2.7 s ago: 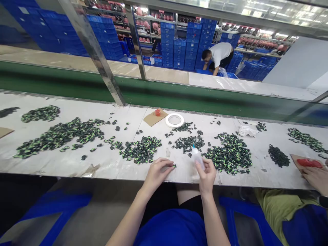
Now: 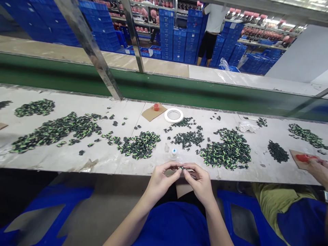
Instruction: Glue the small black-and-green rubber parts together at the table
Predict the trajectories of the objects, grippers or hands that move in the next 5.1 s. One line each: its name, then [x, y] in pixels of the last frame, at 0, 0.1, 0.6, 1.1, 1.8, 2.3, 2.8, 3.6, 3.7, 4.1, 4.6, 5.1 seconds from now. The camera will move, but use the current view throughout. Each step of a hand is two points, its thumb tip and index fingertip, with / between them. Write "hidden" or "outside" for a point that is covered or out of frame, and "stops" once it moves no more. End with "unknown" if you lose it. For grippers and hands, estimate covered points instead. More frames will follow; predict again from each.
glue bottle with blue nozzle: [174, 154] [174, 154] [174, 154] [174, 154] [174, 154] [174, 154] [176, 155] [206, 162] [205, 161] [197, 159] stops
black-and-green rubber part: hidden hidden hidden hidden hidden hidden [159, 139] [179, 161] stops
left hand: [182, 169]/[183, 167] [181, 170]/[183, 167] [181, 171]/[182, 168] [183, 169]/[184, 166] [185, 169]/[187, 174] [159, 154]/[160, 151] [158, 139]/[162, 140] [177, 160]/[180, 161] [178, 161]/[181, 160] [177, 161]/[178, 157] stops
right hand: [184, 170]/[181, 170] [183, 170]/[181, 170] [183, 171]/[184, 170] [187, 170]/[187, 164] [187, 173]/[187, 172] [211, 155]/[218, 150] [171, 159]/[175, 152] [209, 159]/[205, 159] [205, 157]/[203, 160] [196, 156]/[196, 162] stops

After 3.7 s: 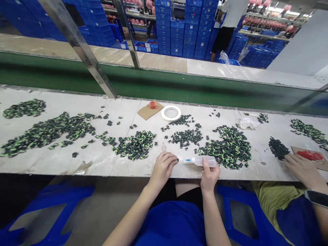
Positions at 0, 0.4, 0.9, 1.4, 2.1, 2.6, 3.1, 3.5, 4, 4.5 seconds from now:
glue bottle with blue nozzle: [203, 161] [195, 159] [194, 159] [194, 159] [194, 159] [201, 160] [170, 153] stops
black-and-green rubber part: [177, 160] [177, 160] [176, 160] [177, 160] [177, 161] [177, 160] [167, 164] [167, 163] [177, 167] [180, 166]
small black rubber piece: hidden hidden hidden hidden hidden hidden hidden [199, 154] [192, 155] [182, 166]
left hand: [176, 161]/[179, 160] [175, 161]/[176, 157] [175, 160]/[176, 158] [175, 160]/[176, 159] [176, 160]/[177, 159] [176, 161]/[176, 159] [165, 165]/[167, 161] [165, 164]/[167, 164] [174, 168]/[177, 166] [177, 166]/[182, 165]
right hand: [203, 157]/[201, 159] [194, 156]/[194, 161] [193, 156]/[194, 162] [193, 156]/[194, 161] [193, 155]/[194, 161] [200, 156]/[200, 159] [168, 158]/[177, 152] [195, 147]/[196, 150] [193, 153]/[192, 155] [185, 166]/[182, 158]

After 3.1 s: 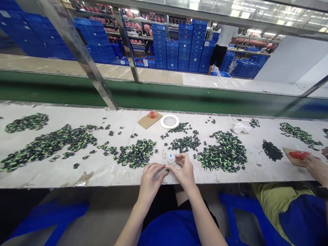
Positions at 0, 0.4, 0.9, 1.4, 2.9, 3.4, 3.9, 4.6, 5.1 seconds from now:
glue bottle with blue nozzle: [171, 159] [171, 158] [171, 158] [171, 158] [171, 158] [171, 158] [171, 158] [196, 161] [187, 159]
black-and-green rubber part: [168, 171] [168, 170] [177, 172] [181, 171] [180, 173] hidden hidden hidden hidden
small black rubber piece: hidden [198, 159] [191, 160] [183, 171] [182, 173] hidden hidden hidden hidden
black-and-green rubber part: hidden hidden hidden hidden hidden hidden [156, 151] [172, 165] [173, 164]
left hand: [166, 171]/[167, 168] [165, 171]/[167, 170] [175, 173]/[177, 172] [177, 171]/[182, 169] [180, 175]/[180, 170] [167, 171]/[167, 170] [156, 151]/[159, 151] [170, 165]/[173, 163] [171, 164]/[171, 164]
right hand: [168, 164]/[177, 158] [194, 152]/[195, 155] [192, 158]/[191, 160] [185, 171]/[182, 163] [183, 176]/[181, 175] [211, 157]/[210, 154] [167, 166]/[171, 156] [195, 158]/[194, 161] [188, 156]/[188, 161]

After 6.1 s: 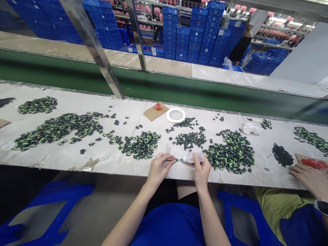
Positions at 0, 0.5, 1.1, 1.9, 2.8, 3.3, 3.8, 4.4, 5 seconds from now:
glue bottle with blue nozzle: [194, 158] [194, 158] [179, 152] stops
black-and-green rubber part: [176, 160] [177, 160] [169, 164] [172, 164] [179, 158] [179, 161] [187, 156] [199, 161] hidden
small black rubber piece: hidden hidden hidden [207, 160] [181, 157] [181, 161] [189, 156] [200, 161] hidden
left hand: [174, 160]/[175, 159] [174, 160]/[175, 159] [167, 164]/[168, 162] [170, 165]/[172, 164] [176, 160]/[181, 157] [177, 162]/[181, 159] [184, 158]/[188, 156] [192, 168]/[193, 158] [176, 178]/[178, 176]
right hand: [194, 153]/[193, 158] [195, 154]/[194, 159] [172, 156]/[183, 152] [199, 155]/[196, 156] [181, 161]/[180, 158] [182, 161]/[186, 143] [191, 158]/[187, 157] [205, 163]/[200, 161] [204, 155]/[205, 153]

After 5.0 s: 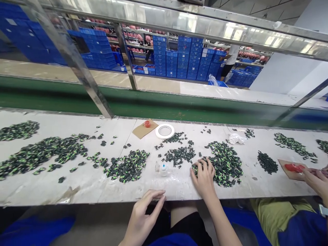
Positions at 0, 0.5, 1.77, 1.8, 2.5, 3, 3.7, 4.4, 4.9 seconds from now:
glue bottle with blue nozzle: [163, 169] [163, 169] [198, 173] [196, 173] [182, 170] [181, 170] [182, 170] [172, 170] [163, 169]
black-and-green rubber part: hidden hidden [170, 175] [169, 175] [168, 174] [169, 175] [169, 175] [160, 178] [155, 179]
left hand: [163, 198]/[165, 196] [150, 193]/[152, 192] [170, 176]/[170, 175] [170, 177]/[169, 175] [166, 176]/[167, 174] [166, 176]/[167, 174] [166, 175]/[167, 174] [158, 178]/[158, 177] [154, 179]/[156, 180]
right hand: [192, 168]/[194, 166] [202, 154]/[201, 149] [202, 170]/[199, 172] [200, 170]/[197, 172] [184, 166]/[185, 173] [184, 166]/[185, 174] [184, 166]/[185, 174] [167, 175]/[176, 167] [179, 165]/[182, 166]

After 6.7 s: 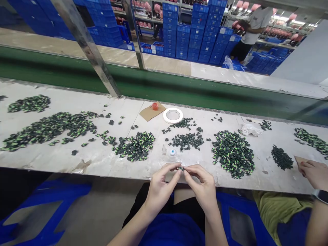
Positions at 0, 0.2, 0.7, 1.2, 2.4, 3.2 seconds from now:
glue bottle with blue nozzle: [172, 153] [172, 153] [172, 153] [172, 153] [172, 153] [187, 161]
black-and-green rubber part: [181, 168] [183, 168] [186, 171] [189, 172] [209, 162] hidden
small black rubber piece: [183, 168] [185, 168] [187, 171] [190, 172] [210, 162] hidden
left hand: [179, 171]/[181, 165] [181, 171]/[181, 161] [184, 173]/[188, 169] [187, 174]/[190, 170] [166, 160]/[163, 148] [163, 149]/[166, 151]
right hand: [185, 173]/[181, 170] [187, 174]/[182, 169] [189, 175]/[186, 173] [192, 176]/[189, 174] [211, 164]/[211, 163] [180, 164]/[186, 161]

